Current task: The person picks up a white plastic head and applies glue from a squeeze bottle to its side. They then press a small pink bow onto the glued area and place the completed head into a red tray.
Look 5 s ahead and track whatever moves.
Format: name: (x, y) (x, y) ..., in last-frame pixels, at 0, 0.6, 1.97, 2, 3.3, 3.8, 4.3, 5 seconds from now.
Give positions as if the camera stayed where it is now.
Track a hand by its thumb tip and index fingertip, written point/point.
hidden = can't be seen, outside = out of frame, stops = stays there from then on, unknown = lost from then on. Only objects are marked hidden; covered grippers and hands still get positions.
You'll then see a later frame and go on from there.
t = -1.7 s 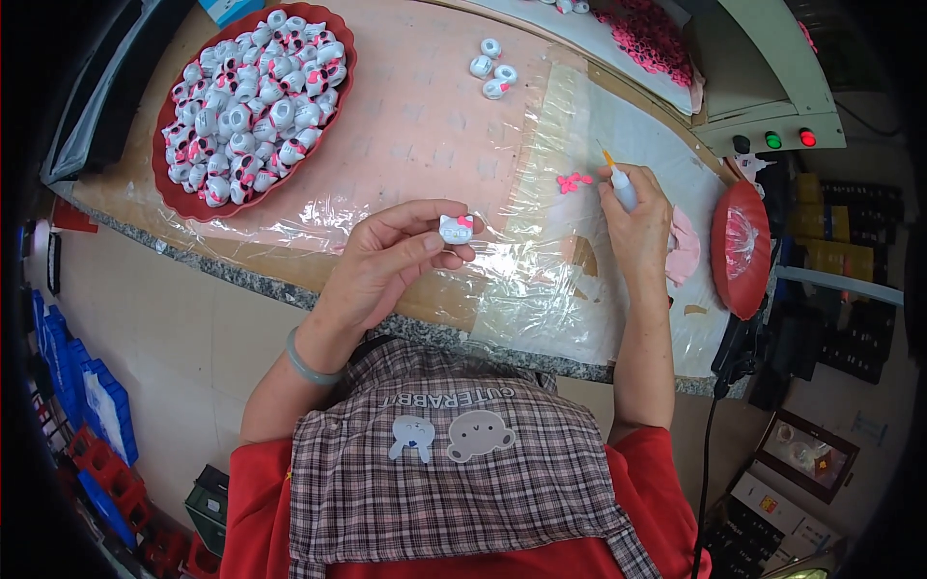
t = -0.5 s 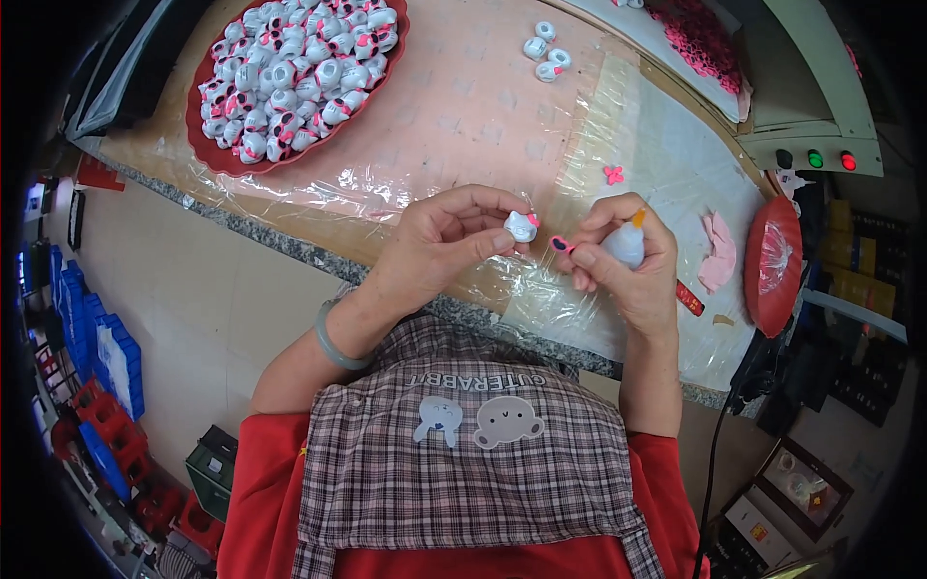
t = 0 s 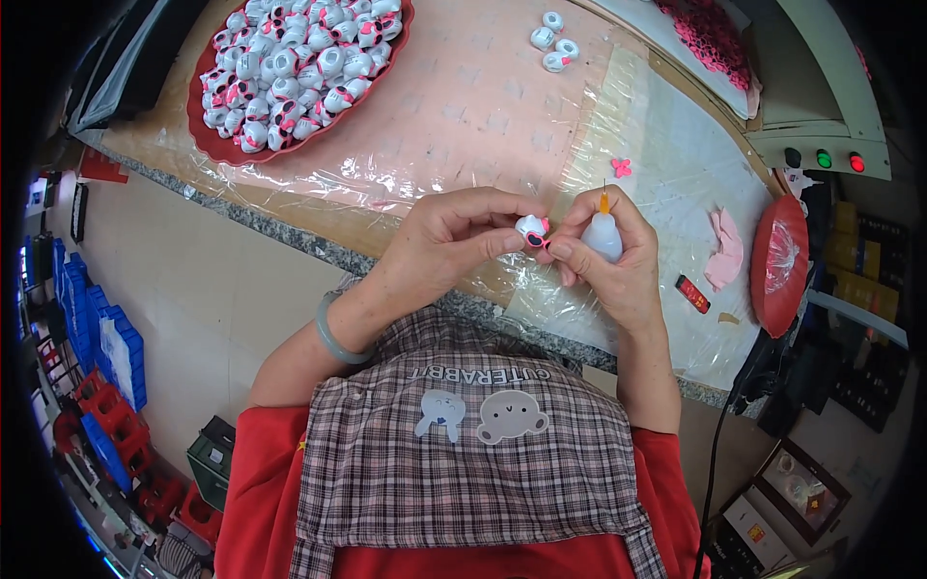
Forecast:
glue squeeze bottle with orange nozzle: (603, 234) (589, 234) (572, 243) (570, 242) (570, 242) (569, 231) (585, 225) (575, 236)
white plastic cat head: (532, 229) (527, 220) (520, 220) (519, 220) (520, 217) (515, 212) (531, 210) hidden
small pink bow-shaped piece: (539, 242) (534, 229) (523, 230) (522, 229) (522, 225) hidden hidden hidden
left hand: (517, 237)/(536, 213) (524, 238)/(535, 206) (516, 232)/(530, 202) (515, 230)/(528, 201) (509, 225)/(523, 198) (509, 220)/(521, 195) (515, 226)/(531, 199) (367, 39)/(382, 1)
right hand: (554, 241)/(570, 218) (542, 230)/(564, 212) (533, 233)/(548, 211) (532, 231)/(546, 210) (538, 226)/(546, 205) (540, 218)/(541, 200) (537, 217)/(553, 208) (531, 234)/(545, 207)

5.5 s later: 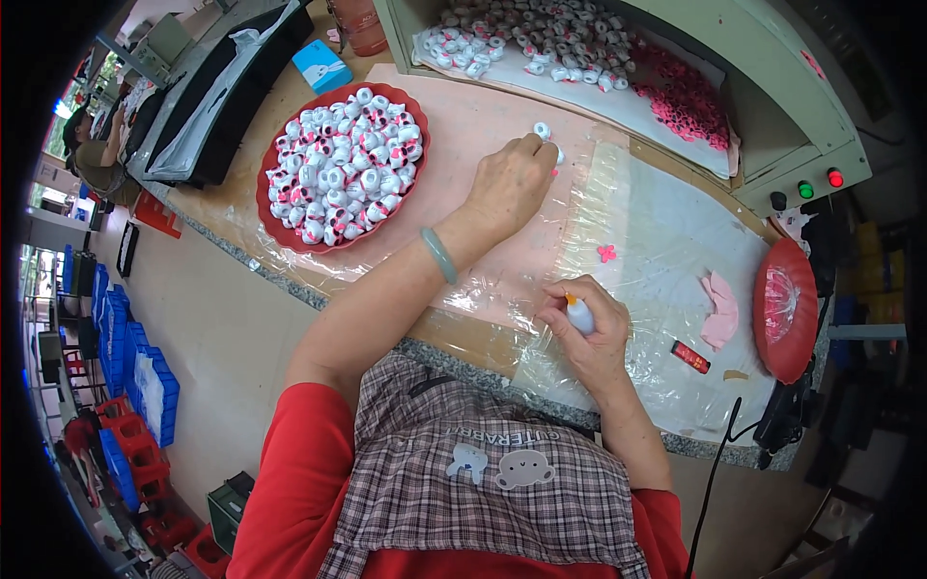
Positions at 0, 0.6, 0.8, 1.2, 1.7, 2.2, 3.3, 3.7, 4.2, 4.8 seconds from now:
glue squeeze bottle with orange nozzle: (579, 314) (587, 297) (614, 291) (604, 306) (599, 311) (592, 311) stops
white plastic cat head: (528, 204) (508, 258) (521, 275) (510, 287) stops
left hand: (550, 174)/(548, 163) (510, 261)/(512, 243) (511, 286)/(524, 256) (503, 300)/(515, 271) (504, 301)/(513, 272) (503, 297)/(513, 270) (503, 294)/(514, 271) stops
right hand: (538, 313)/(552, 290) (577, 295)/(581, 275) (598, 292)/(611, 266) (610, 309)/(627, 263) (599, 315)/(620, 274) (588, 316)/(609, 276) (581, 312)/(603, 273) (602, 307)/(618, 267) (598, 308)/(615, 268) (593, 308)/(607, 268)

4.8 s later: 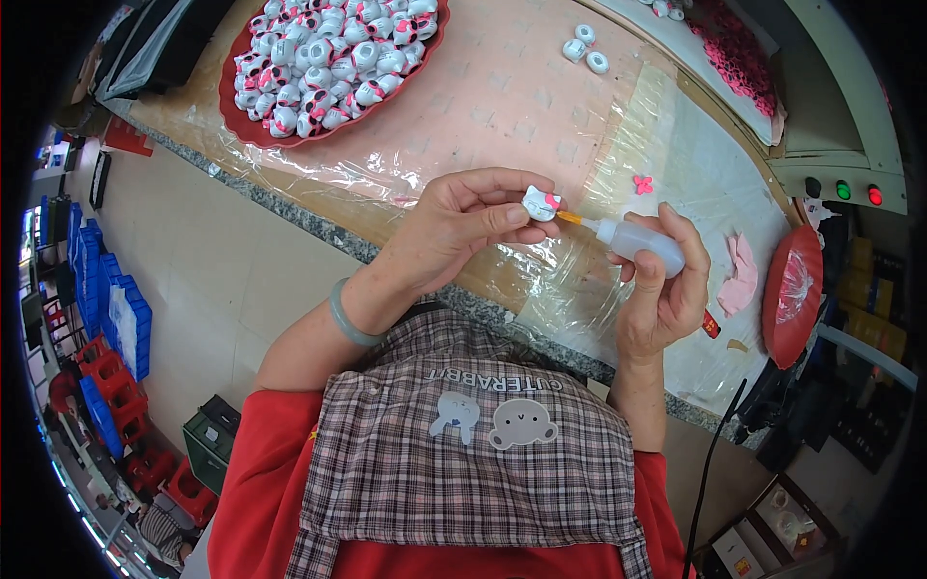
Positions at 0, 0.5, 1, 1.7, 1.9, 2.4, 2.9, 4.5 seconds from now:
glue squeeze bottle with orange nozzle: (639, 245) (671, 239) (699, 215) (693, 204) (706, 202) (668, 220) (642, 241) (596, 246)
white plastic cat head: (542, 204) (539, 198) (536, 200) (538, 203) (541, 206) (547, 212) (553, 220) (542, 225)
small pink bow-shaped piece: (643, 181) (643, 181) (643, 181) (654, 183) (669, 183) (618, 209) (587, 232) (548, 233)
right hand: (644, 250)/(664, 205) (674, 242)/(695, 209) (674, 208)/(687, 195) (662, 193)/(664, 191) (677, 189)/(673, 181) (626, 219)/(624, 200) (596, 236)/(593, 225) (555, 235)/(572, 222)

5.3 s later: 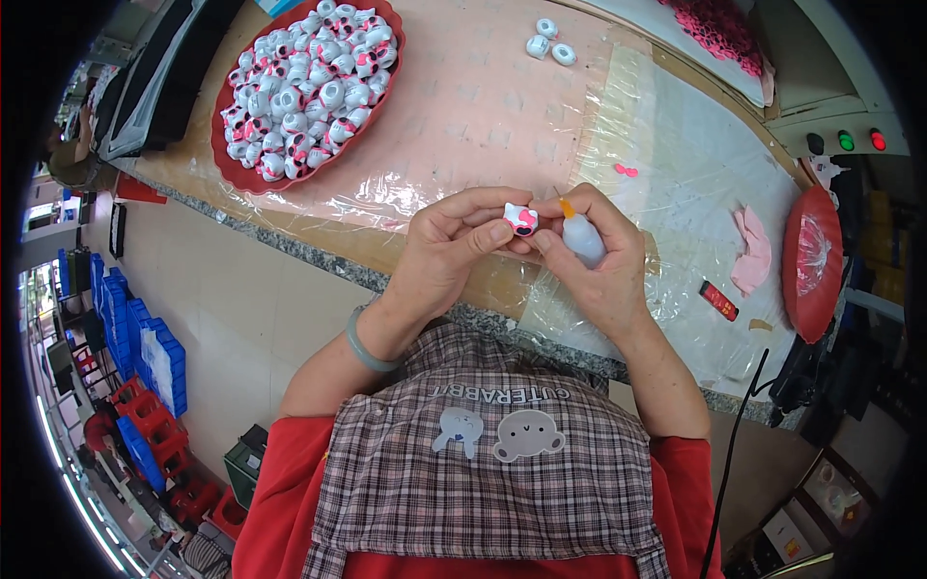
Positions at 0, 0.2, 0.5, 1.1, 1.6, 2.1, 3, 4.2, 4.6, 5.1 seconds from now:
glue squeeze bottle with orange nozzle: (582, 239) (582, 236) (573, 235) (596, 212) (612, 196) (612, 205) (590, 236) (655, 235) (653, 239) (649, 239)
white plastic cat head: (520, 219) (529, 216) (523, 218) (558, 193) (560, 196) (331, 128) hidden hidden hidden hidden
white plastic cat head: (537, 46) (537, 46) (537, 46) (537, 46) (537, 46) (537, 46) (534, 45) (525, 204) stops
left hand: (509, 223)/(527, 193) (519, 222)/(535, 193) (517, 230)/(533, 210) (549, 212)/(555, 189) (548, 218)/(566, 191) (334, 140)/(331, 111) (538, 57)/(535, 37) (513, 217)/(529, 182) stops
right hand: (539, 233)/(545, 215) (546, 225)/(556, 212) (536, 228)/(540, 210) (557, 198)/(576, 177) (563, 196)/(581, 187) (576, 195)/(578, 191) (546, 234)/(562, 222) (671, 247)/(687, 179) (658, 251)/(684, 188) (650, 249)/(676, 188)

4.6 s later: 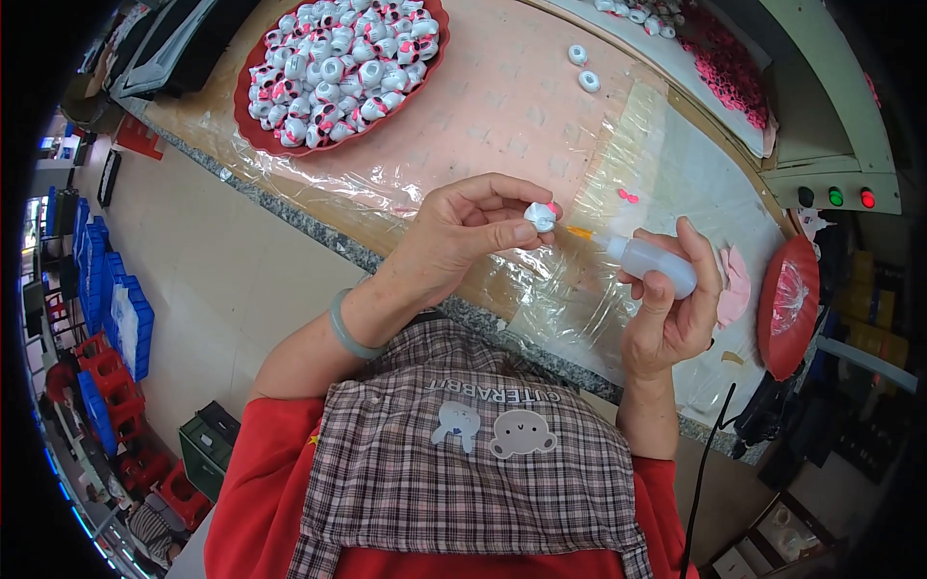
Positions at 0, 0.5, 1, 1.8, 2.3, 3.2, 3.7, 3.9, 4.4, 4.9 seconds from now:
glue squeeze bottle with orange nozzle: (650, 262) (646, 262) (645, 261) (639, 261) (642, 262) (640, 262) (641, 259) (684, 245) (658, 212) (651, 210)
right hand: (654, 272)/(684, 221) (647, 270)/(676, 220) (648, 270)/(674, 221) (642, 269)/(667, 221) (644, 270)/(671, 222) (644, 270)/(666, 224) (646, 267)/(667, 222) (670, 243)/(702, 220) (640, 202)/(648, 193) (634, 198)/(642, 197)

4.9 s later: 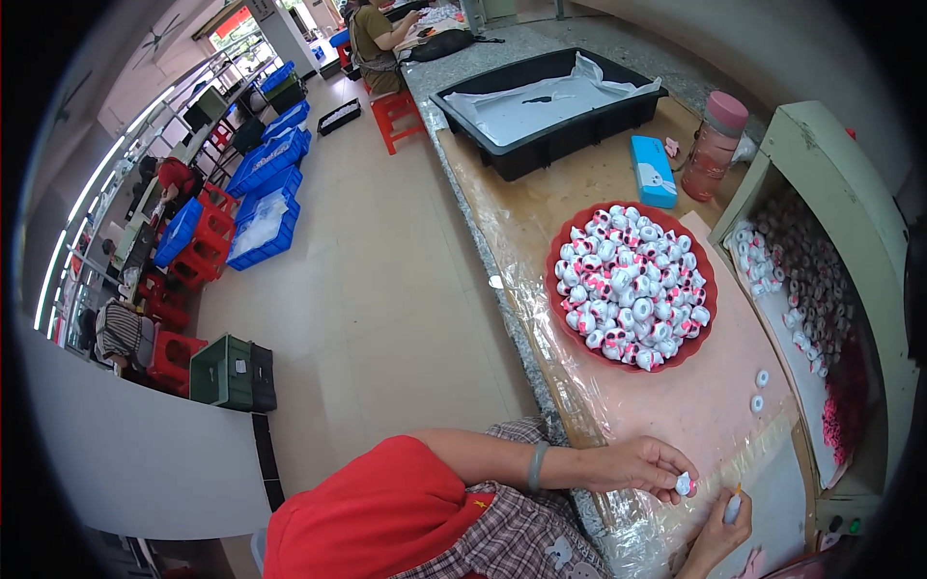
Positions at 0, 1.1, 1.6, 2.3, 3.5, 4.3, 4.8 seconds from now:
glue squeeze bottle with orange nozzle: (733, 507) (704, 526) (699, 523) (686, 521) (681, 513) (685, 514) (694, 511)
white plastic cat head: (685, 483) (678, 496) (677, 495) (669, 494) (670, 488) stops
left hand: (676, 480)/(696, 478) (669, 498)/(686, 487) (667, 497)/(684, 486) (663, 500)/(678, 489) (665, 494)/(680, 484) (665, 493)/(682, 483) (671, 495)/(691, 485)
right hand: (729, 494)/(734, 496) (683, 512)/(693, 507) (679, 508)/(690, 503) (667, 502)/(689, 498) (668, 497)/(684, 495) stops

